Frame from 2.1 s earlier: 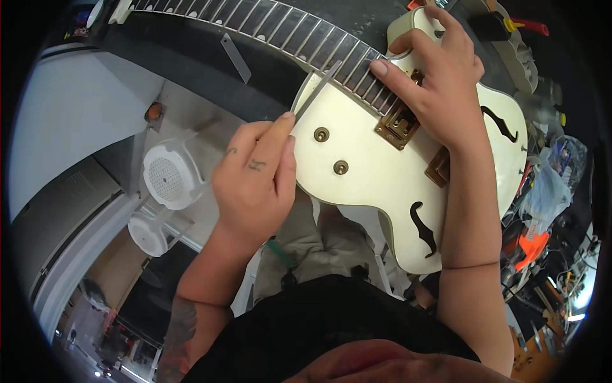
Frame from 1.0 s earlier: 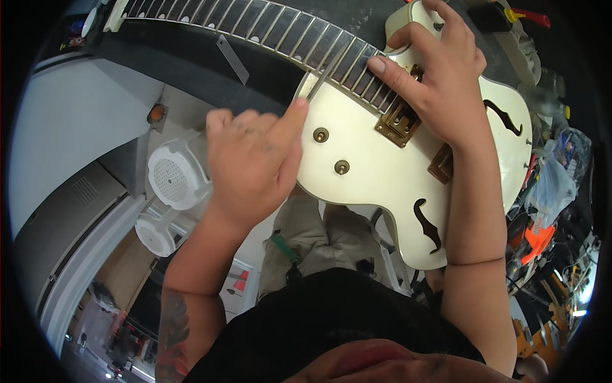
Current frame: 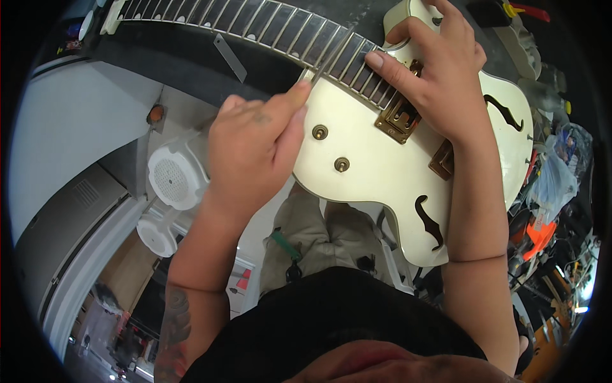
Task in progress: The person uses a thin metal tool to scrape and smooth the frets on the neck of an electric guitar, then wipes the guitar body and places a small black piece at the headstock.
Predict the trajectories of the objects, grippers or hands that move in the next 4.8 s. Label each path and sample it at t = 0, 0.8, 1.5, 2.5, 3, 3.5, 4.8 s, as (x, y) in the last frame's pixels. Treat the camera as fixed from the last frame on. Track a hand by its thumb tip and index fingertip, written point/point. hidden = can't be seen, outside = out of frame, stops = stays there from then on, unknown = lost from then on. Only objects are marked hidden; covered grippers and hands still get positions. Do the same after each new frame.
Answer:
thin metal file: (331, 56) (328, 76) (325, 72) (314, 89) (324, 67) (339, 43) (313, 91)
left hand: (292, 123)/(307, 97) (293, 127)/(306, 103) (299, 119)/(310, 92) (292, 138)/(301, 111) (297, 119)/(306, 94) (298, 107)/(311, 82) (295, 137)/(298, 121)

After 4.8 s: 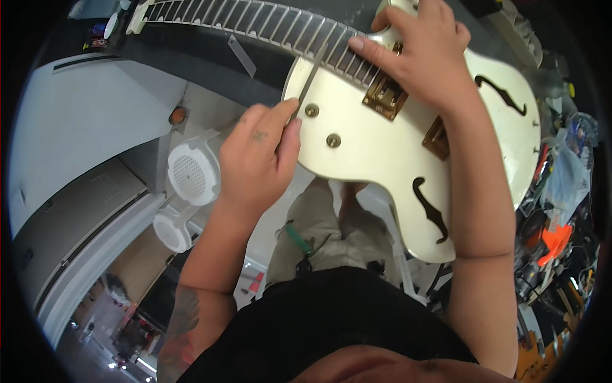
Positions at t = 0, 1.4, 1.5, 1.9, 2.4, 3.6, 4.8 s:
thin metal file: (311, 77) (315, 74) (321, 57) (329, 28) (314, 72) (335, 45) (298, 92)
left hand: (295, 119)/(298, 103) (298, 116)/(299, 97) (302, 98)/(305, 81) (301, 83)/(305, 66) (298, 105)/(299, 90) (311, 103)/(314, 79) (277, 143)/(276, 120)

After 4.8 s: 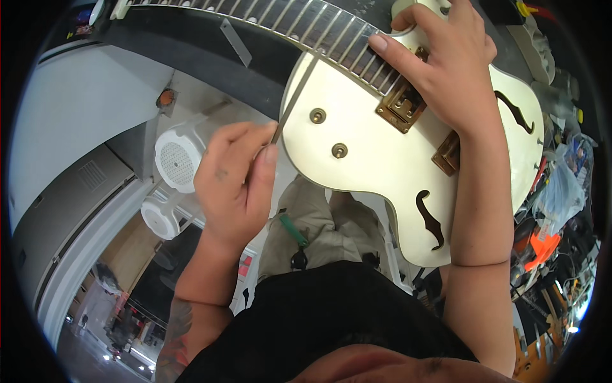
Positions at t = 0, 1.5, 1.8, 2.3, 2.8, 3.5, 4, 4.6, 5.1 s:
thin metal file: (298, 91) (349, 40) (344, 45) (346, 55) (351, 35) (333, 76) (336, 66) (331, 62) (339, 43)
left hand: (273, 148)/(272, 123) (303, 116)/(323, 69) (299, 113)/(313, 71) (303, 117)/(319, 76) (304, 112)/(320, 68) (293, 132)/(307, 89) (296, 130)/(311, 91) (292, 120)/(306, 85) (294, 112)/(309, 74)
right hand: (374, 48)/(409, 30) (398, 38)/(412, 33) (397, 30)/(404, 25) (400, 40)/(409, 34) (397, 36)/(407, 33) (392, 36)/(406, 32) (395, 33)/(410, 29) (395, 27)/(409, 22) (393, 27)/(408, 22)

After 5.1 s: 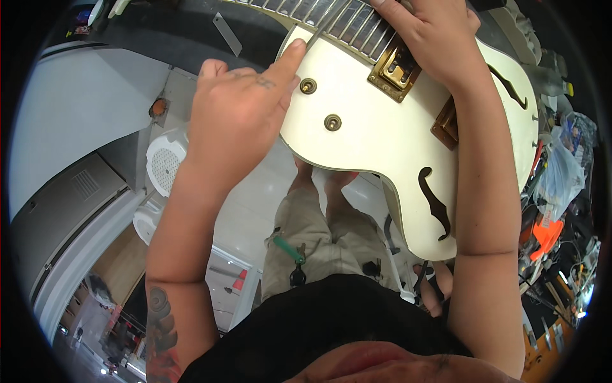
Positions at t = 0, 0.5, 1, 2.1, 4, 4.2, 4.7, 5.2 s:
thin metal file: (326, 22) (310, 48) (314, 44) (332, 15) (308, 35) (323, 38) (325, 36) (329, 33)
left hand: (284, 91)/(299, 52) (279, 105)/(293, 64) (277, 103)/(289, 64) (290, 92)/(303, 47) (275, 83)/(280, 59) (296, 92)/(298, 64) (296, 94)/(297, 63) (294, 93)/(308, 55)

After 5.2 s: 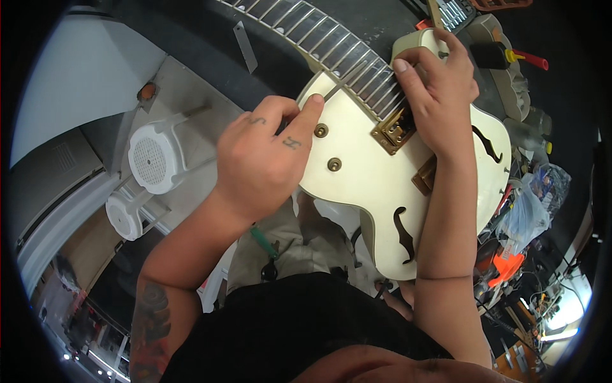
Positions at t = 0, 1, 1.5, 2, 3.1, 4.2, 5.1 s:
thin metal file: (346, 79) (352, 70) (340, 81) (331, 86) (365, 109) (375, 108) (382, 93)
left hand: (301, 127)/(324, 98) (308, 116)/(333, 92) (302, 123)/(316, 103) (305, 120)/(315, 103) (327, 151)/(346, 123) (334, 151)/(361, 126) (348, 131)/(372, 109)
right hand: (398, 66)/(405, 57) (399, 62)/(403, 52) (398, 66)/(406, 59) (399, 66)/(409, 60) (426, 51)/(415, 47) (419, 51)/(414, 47) (404, 48)/(397, 40)

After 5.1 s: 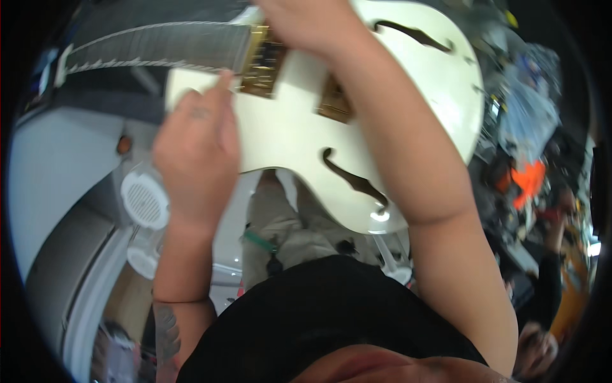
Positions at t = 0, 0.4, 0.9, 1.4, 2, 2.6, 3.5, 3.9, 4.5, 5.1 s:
thin metal file: (234, 56) (235, 72) (248, 32) (227, 77) (237, 64) (203, 108) (272, 137) (285, 147) (288, 143) (303, 146)
pale blue plastic bag: (528, 119) (528, 119) (528, 119) (528, 119) (528, 119) (528, 119) (507, 92) (507, 96) (528, 94) (512, 88)
left hand: (226, 109)/(230, 76) (225, 129)/(225, 96) (234, 91)/(236, 66) (218, 127)/(223, 102) (224, 118)/(226, 90) (196, 159)/(196, 134) (260, 190)/(265, 164) (263, 199)/(267, 173) (269, 195)/(274, 167) (276, 190)/(281, 167)
right hand: (247, 0)/outside outside outside (237, 1)/outside outside outside (519, 66)/(515, 69) (523, 77)/(518, 82) (571, 90)/(562, 90) (532, 79)/(527, 84)

